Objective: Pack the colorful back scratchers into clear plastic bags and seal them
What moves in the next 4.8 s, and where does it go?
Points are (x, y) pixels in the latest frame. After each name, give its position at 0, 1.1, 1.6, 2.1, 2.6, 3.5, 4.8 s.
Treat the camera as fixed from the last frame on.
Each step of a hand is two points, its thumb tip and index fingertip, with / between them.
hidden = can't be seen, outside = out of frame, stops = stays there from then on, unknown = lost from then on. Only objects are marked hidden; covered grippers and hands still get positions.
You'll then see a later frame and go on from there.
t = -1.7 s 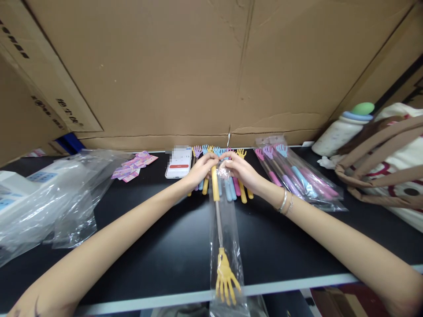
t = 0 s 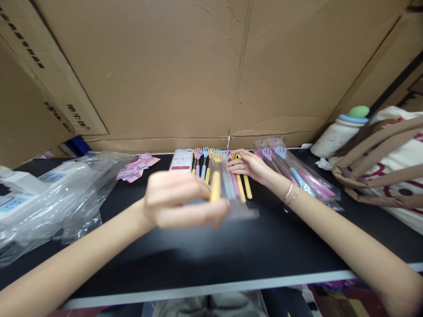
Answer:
yellow back scratcher in clear bag: (217, 180) (216, 202) (216, 203) (217, 202) (218, 202) (221, 203) (221, 204)
left hand: (221, 207)/(221, 203) (220, 240)/(221, 239) (214, 234)/(223, 236) (214, 230)/(215, 228) (214, 236)/(219, 227) (212, 228)/(217, 230) (210, 223)/(216, 228)
right hand: (238, 153)/(232, 155) (229, 161)/(227, 161) (218, 186)/(218, 191) (223, 207)/(227, 212) (233, 207)/(233, 212) (230, 209)/(229, 214) (232, 213)/(230, 215)

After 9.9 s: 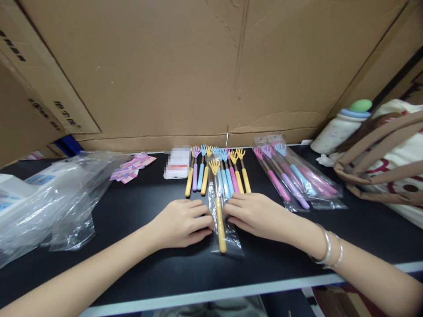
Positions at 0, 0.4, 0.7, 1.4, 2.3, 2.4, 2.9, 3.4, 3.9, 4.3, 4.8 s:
left hand: (211, 227)/(208, 227) (211, 226)/(208, 226) (211, 226)/(209, 227) (210, 227)/(207, 228) (208, 225)/(208, 228) (209, 226)/(208, 228) (212, 225)/(207, 226) (210, 224)/(205, 227) (211, 223)/(208, 226) (206, 223)/(206, 229) (205, 222)/(223, 227)
right hand: (231, 217)/(229, 218) (231, 218)/(229, 218) (231, 218)/(229, 218) (231, 219)/(229, 218) (231, 218)/(229, 217) (231, 217)/(229, 218) (231, 216)/(230, 218) (231, 216)/(230, 218) (229, 210)/(221, 209) (222, 219)/(211, 211) (221, 215)/(218, 210)

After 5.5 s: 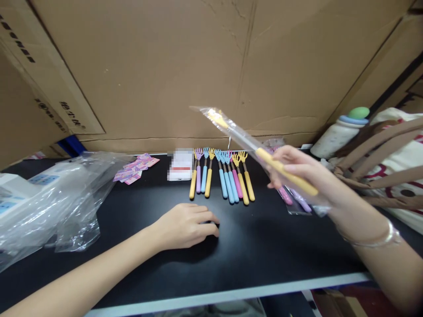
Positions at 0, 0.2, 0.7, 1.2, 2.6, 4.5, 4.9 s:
yellow back scratcher in clear bag: (260, 153) (297, 141) (306, 168) (294, 174) stops
clear plastic bag: hidden hidden hidden hidden hidden (197, 125) (213, 185)
left hand: (209, 225)/(216, 233) (210, 226)/(215, 233) (212, 226)/(215, 233) (212, 227)/(215, 233) (214, 229)/(212, 234) (187, 188)/(192, 185) (214, 201)/(219, 201)
right hand: (279, 168)/(274, 161) (312, 158)/(308, 151) (312, 179)/(309, 174) (310, 182)/(306, 178) (221, 226)/(222, 234) (220, 226)/(211, 228) (220, 228)/(213, 233)

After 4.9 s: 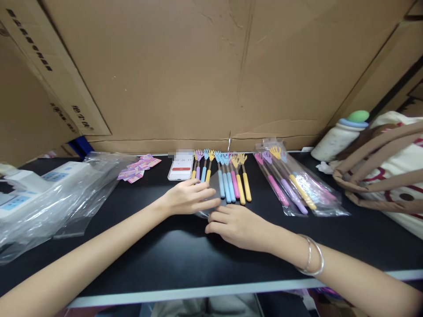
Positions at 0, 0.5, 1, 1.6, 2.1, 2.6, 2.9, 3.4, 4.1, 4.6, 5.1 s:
clear plastic bag: (210, 185) (219, 179) (222, 169) (222, 169) (223, 169) (222, 169) (222, 170) (219, 172) (214, 175) stops
left hand: (211, 200)/(216, 200) (215, 198)/(215, 196) (214, 188)/(224, 184) (208, 191)/(219, 187) (206, 199)/(217, 186) (208, 199)/(219, 186) (206, 200)/(222, 190) (208, 200)/(220, 189) (207, 196)/(223, 193) (207, 198)/(223, 197) (207, 200)/(223, 200)
right hand: (216, 226)/(209, 231) (225, 205)/(219, 209) (230, 196)/(221, 194) (226, 197)/(217, 194) (226, 202)/(212, 191) (226, 201)/(215, 194) (226, 203)/(213, 199) (224, 206)/(215, 201) (222, 207)/(214, 204) (221, 210)/(214, 208) (220, 213)/(213, 209)

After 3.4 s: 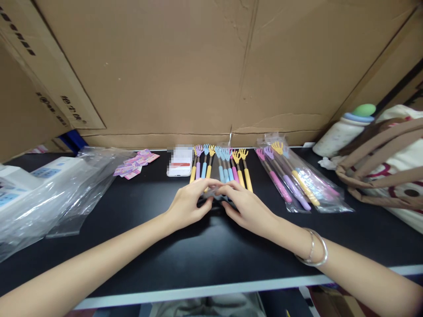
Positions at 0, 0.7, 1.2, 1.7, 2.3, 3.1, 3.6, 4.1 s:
clear plastic bag: (221, 167) (216, 171) (215, 173) (215, 173) (213, 172) (211, 172) (212, 174) (216, 178)
left hand: (209, 197)/(222, 186) (209, 193)/(225, 190) (209, 194)/(225, 193) (209, 196)/(225, 196) (207, 198)/(222, 192) (212, 199)/(219, 196) (214, 201)/(220, 197) (216, 204)/(224, 201)
right hand: (226, 203)/(216, 197) (224, 204)/(216, 201) (223, 207)/(216, 204) (222, 210)/(214, 206) (222, 210)/(214, 206) (221, 210)/(219, 213) (230, 200)/(227, 204) (249, 173)/(247, 174)

